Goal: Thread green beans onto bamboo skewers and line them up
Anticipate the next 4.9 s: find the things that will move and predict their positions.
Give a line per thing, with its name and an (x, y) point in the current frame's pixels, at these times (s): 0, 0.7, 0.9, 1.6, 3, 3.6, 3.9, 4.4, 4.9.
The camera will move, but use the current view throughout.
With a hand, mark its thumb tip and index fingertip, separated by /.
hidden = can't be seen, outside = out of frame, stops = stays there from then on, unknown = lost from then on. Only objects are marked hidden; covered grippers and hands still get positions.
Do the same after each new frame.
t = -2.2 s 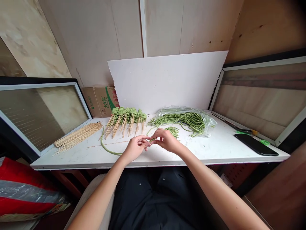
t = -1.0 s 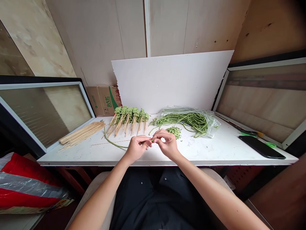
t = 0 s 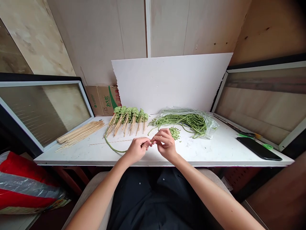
left hand: (151, 141)/(150, 149) (149, 140)/(150, 136) (151, 141)/(149, 137) (150, 141)/(149, 140) (148, 143)/(148, 134) (148, 142)/(150, 143) (147, 143)/(149, 147) (145, 136)/(147, 138) (148, 141)/(150, 138)
right hand: (154, 138)/(150, 142) (156, 145)/(159, 143) (151, 144)/(149, 137) (151, 140)/(149, 139) (150, 145)/(147, 136) (149, 143)/(147, 141) (151, 140)/(147, 142) (153, 137)/(153, 138) (158, 140)/(158, 140)

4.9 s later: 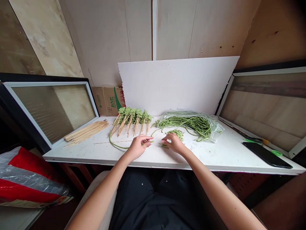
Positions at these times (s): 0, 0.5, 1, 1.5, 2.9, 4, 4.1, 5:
long green bean: (122, 148) (124, 147) (126, 146) (125, 146) (129, 144) (127, 147) (128, 146) (132, 144)
left hand: (152, 142)/(154, 139) (153, 145)/(154, 141) (153, 144)/(154, 146) (152, 140)/(153, 140) (154, 143)/(154, 144) (152, 143)/(152, 137) (153, 143)/(153, 136) (151, 143)/(154, 145)
right hand: (161, 141)/(162, 141) (156, 140)/(155, 140) (154, 142)/(152, 143) (158, 138)/(159, 138) (154, 142)/(152, 143) (163, 133)/(162, 136) (162, 133)/(159, 136) (154, 142)/(151, 142)

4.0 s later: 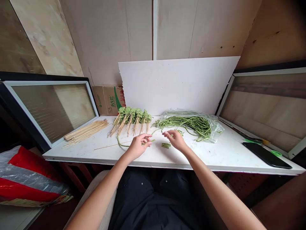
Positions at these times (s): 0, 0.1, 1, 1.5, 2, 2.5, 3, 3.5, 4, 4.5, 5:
long green bean: (127, 146) (127, 146) (132, 144) (129, 145) (130, 147) (136, 145) (139, 144) (139, 141) (139, 141) (140, 141) (144, 141)
left hand: (152, 142)/(152, 137) (153, 143)/(153, 136) (151, 142)/(154, 144) (151, 141)/(153, 143) (151, 144)/(156, 142) (152, 144)/(153, 140) (151, 142)/(153, 144) (148, 139)/(151, 140) (151, 140)/(152, 140) (149, 142)/(153, 135) (151, 142)/(152, 141)
right hand: (163, 133)/(162, 136) (161, 133)/(159, 136) (154, 141)/(151, 142) (158, 137)/(158, 137) (163, 138)/(164, 140) (155, 140)/(155, 140) (152, 144)/(151, 143) (156, 139)/(156, 139) (162, 143)/(164, 144) (159, 139)/(158, 140) (156, 139)/(156, 139)

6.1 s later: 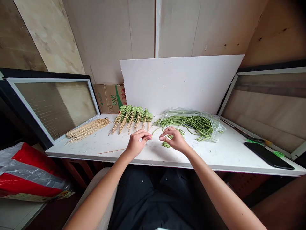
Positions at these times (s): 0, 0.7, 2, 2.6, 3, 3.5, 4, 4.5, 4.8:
long green bean: (141, 139) (143, 141) (149, 141) (142, 137) (145, 136) (151, 138) (150, 140) (147, 142) (147, 139)
left hand: (151, 136)/(152, 137) (152, 139)/(155, 133) (154, 140)/(157, 143) (148, 135)/(151, 135) (146, 136)/(152, 135) (153, 140)/(154, 136) (153, 141)/(154, 140) (155, 142)/(155, 144) (154, 140)/(153, 141)
right hand: (158, 138)/(160, 139) (157, 138)/(155, 137) (156, 140)/(157, 141) (163, 137)/(166, 138) (165, 133)/(166, 138) (156, 138)/(156, 138) (154, 140)/(154, 139) (156, 140)/(156, 141) (160, 137)/(161, 138)

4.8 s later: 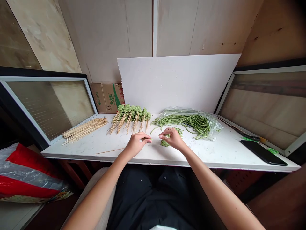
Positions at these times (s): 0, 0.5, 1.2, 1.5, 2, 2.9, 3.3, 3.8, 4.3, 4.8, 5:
long green bean: (145, 139) (147, 139) (151, 140) (151, 142) (147, 138) (151, 140) (152, 140) (153, 141) (144, 135) (147, 138) (151, 140)
left hand: (152, 139)/(152, 140) (148, 140)/(152, 133) (151, 139)/(152, 141) (150, 140)/(153, 144) (150, 138)/(151, 138) (152, 142)/(154, 137) (153, 140)/(152, 141) (154, 140)/(154, 143) (145, 130)/(146, 133) (149, 134)/(149, 135) (154, 138)/(152, 137)
right hand: (158, 136)/(160, 137) (160, 135)/(161, 136) (152, 142)/(152, 139) (153, 141)/(154, 141) (160, 136)/(161, 137) (154, 141)/(154, 139) (153, 142)/(152, 140) (154, 137)/(153, 141) (158, 135)/(159, 136) (158, 135)/(159, 137) (151, 141)/(151, 141)

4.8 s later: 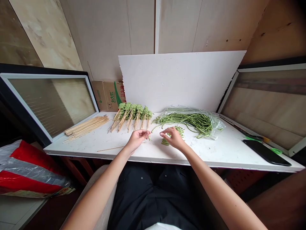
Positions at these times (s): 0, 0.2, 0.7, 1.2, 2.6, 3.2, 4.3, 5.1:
long green bean: (148, 137) (152, 139) (157, 134) (162, 128) (168, 124) (168, 125) (179, 117) (170, 121)
bamboo skewer: (121, 147) (121, 147) (122, 146) hidden (140, 128) (142, 128) (144, 126) (144, 128)
left hand: (151, 132)/(150, 133) (155, 136)/(153, 136) (123, 148)/(124, 143) unknown
right hand: (160, 134)/(160, 135) (153, 139)/(152, 139) (156, 135)/(157, 135) (163, 129)/(162, 129) (170, 123)/(167, 123) (170, 122)/(167, 123) (179, 116)/(178, 117) (171, 121)/(169, 122)

